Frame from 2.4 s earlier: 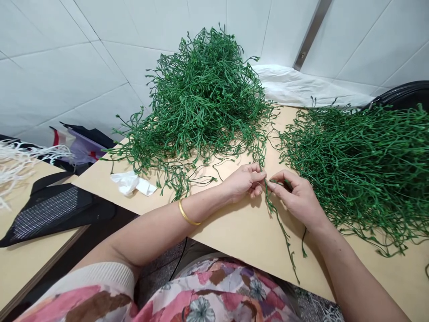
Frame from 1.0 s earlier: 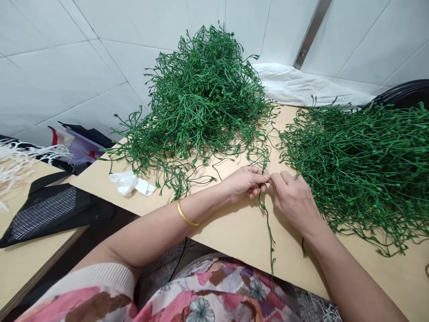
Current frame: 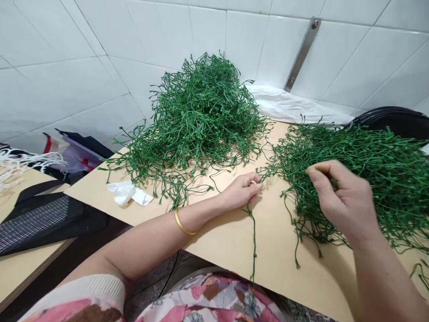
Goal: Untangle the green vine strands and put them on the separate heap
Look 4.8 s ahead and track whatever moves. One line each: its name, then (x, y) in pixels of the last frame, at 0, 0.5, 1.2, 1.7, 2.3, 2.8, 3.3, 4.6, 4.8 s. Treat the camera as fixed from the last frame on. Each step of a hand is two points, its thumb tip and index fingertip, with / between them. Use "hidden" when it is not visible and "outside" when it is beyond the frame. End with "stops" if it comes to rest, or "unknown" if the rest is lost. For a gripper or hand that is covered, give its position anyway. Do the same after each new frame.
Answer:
long green vine strand: (251, 209) (250, 208) (240, 212) (239, 215) (237, 217) (238, 217) (242, 220) stops
left hand: (267, 184)/(262, 188) (262, 184)/(261, 181) (263, 188)/(260, 187) (267, 187)/(256, 188) (266, 192)/(262, 192) (266, 193)/(255, 191) (269, 186)/(263, 199) (268, 186)/(258, 188) (268, 186)/(256, 189)
right hand: (311, 171)/(307, 176) (360, 144)/(357, 133) (278, 188)/(270, 183) (273, 193)/(272, 195) (271, 192)/(271, 194) (266, 197)/(263, 194) (266, 194)/(266, 201) (260, 194)/(258, 198) (260, 196)/(263, 208)

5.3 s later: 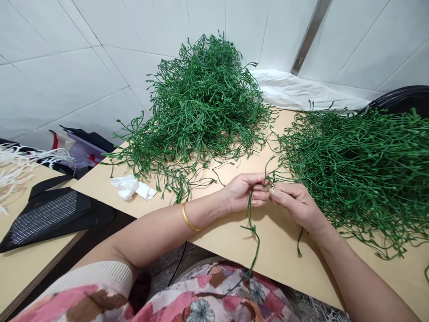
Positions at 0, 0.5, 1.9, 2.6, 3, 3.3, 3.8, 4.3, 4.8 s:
long green vine strand: (251, 222) (249, 211) (237, 211) (236, 206) (236, 208) (236, 208) (252, 208) (255, 212) (257, 213)
left hand: (268, 177)/(261, 182) (265, 173)/(261, 173) (269, 175)/(263, 178) (269, 177)/(261, 175) (271, 175)/(260, 176) (271, 179)/(264, 178) (273, 177)/(268, 180) (268, 175)/(261, 180) (265, 171)/(259, 173)
right hand: (271, 194)/(284, 210) (290, 181)/(280, 174) (284, 192)/(280, 201) (279, 180)/(269, 174) (275, 185)/(267, 187) (275, 180)/(275, 190) (274, 181)/(270, 185) (274, 187)/(266, 182) (275, 181)/(272, 185)

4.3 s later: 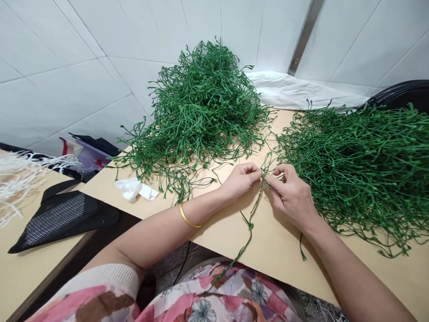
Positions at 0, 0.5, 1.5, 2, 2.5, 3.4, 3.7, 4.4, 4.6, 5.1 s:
long green vine strand: (254, 211) (256, 212) (255, 218) (232, 210) (233, 209) (244, 213) (250, 216) (246, 210) (241, 217) (236, 213)
left hand: (266, 174)/(259, 179) (263, 170)/(257, 173) (263, 172)/(258, 174) (263, 161)/(257, 169) (271, 173)/(268, 175) (271, 171)/(265, 175) (275, 185)/(274, 184) (268, 172)/(268, 176) (265, 172)/(266, 175) (267, 180)/(266, 180)
right hand: (272, 185)/(264, 181) (273, 180)/(270, 184) (261, 188)/(257, 194) (278, 181)/(275, 187) (266, 186)/(268, 194) (280, 174)/(281, 175) (270, 178)/(272, 174) (352, 109)/(374, 87) (349, 115)/(359, 100) (271, 174)/(266, 176)

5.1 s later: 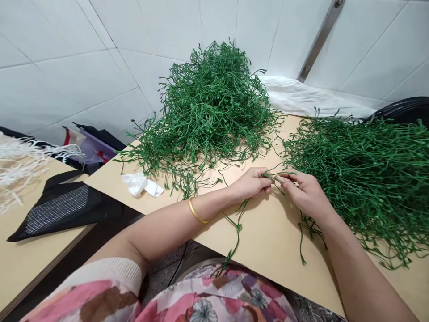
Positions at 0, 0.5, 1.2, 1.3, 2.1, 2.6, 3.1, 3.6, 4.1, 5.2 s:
long green vine strand: (241, 215) (245, 215) (244, 214) (244, 214) (250, 215) (248, 220) (254, 224) (254, 225) (253, 215) (243, 218)
left hand: (274, 184)/(273, 184) (275, 182)/(274, 184) (271, 178)/(270, 180) (272, 178)/(270, 182) (268, 162)/(275, 181) (275, 169)/(280, 172) (272, 169)/(275, 172) (258, 166)/(267, 170) (261, 161)/(270, 171) (279, 179)/(278, 193)
right hand: (278, 179)/(272, 181) (289, 173)/(284, 171) (277, 181)/(273, 179) (276, 181)/(271, 180) (274, 178)/(271, 184) (266, 182)/(268, 192) (265, 183)/(263, 192) (264, 185)/(270, 195) (282, 174)/(284, 187) (317, 172)/(312, 189)

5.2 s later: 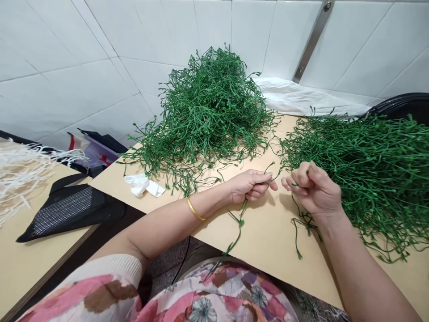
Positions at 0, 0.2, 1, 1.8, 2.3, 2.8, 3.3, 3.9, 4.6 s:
long green vine strand: (241, 215) (242, 213) (249, 204) (261, 228) outside hidden hidden hidden hidden
left hand: (275, 176)/(275, 190) (275, 174)/(275, 187) (261, 162)/(262, 163) (274, 176)/(269, 181) outside outside/(428, 286) (240, 154)/(240, 157) (175, 131)/(163, 121) (216, 98)/(225, 91)
right hand: (310, 167)/(307, 184) (290, 169)/(282, 161) (284, 186)/(271, 175) (290, 175)/(285, 173) (287, 180)/(282, 176) (302, 170)/(302, 163) (292, 171)/(295, 167) (268, 193)/(272, 186) (277, 184)/(279, 183)

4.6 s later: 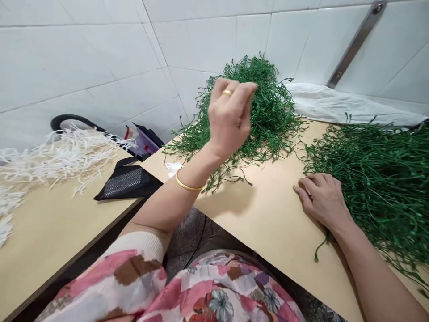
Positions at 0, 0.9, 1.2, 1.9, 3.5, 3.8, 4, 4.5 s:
tangled bunch of green vine strands: (227, 174) (236, 170) (280, 188) (281, 173) (279, 180) (273, 175) (270, 179) (287, 165)
left hand: (251, 102)/(259, 96) (308, 177)/(306, 185) (308, 194)/(308, 195) (270, 188)/(265, 178) (286, 184)/(281, 179) (283, 172)/(283, 170) (279, 174)/(277, 173) (295, 147)/(288, 152)
right hand: (297, 188)/(299, 187) (295, 188)/(294, 173) (303, 192)/(294, 185) (313, 182)/(310, 178) unknown

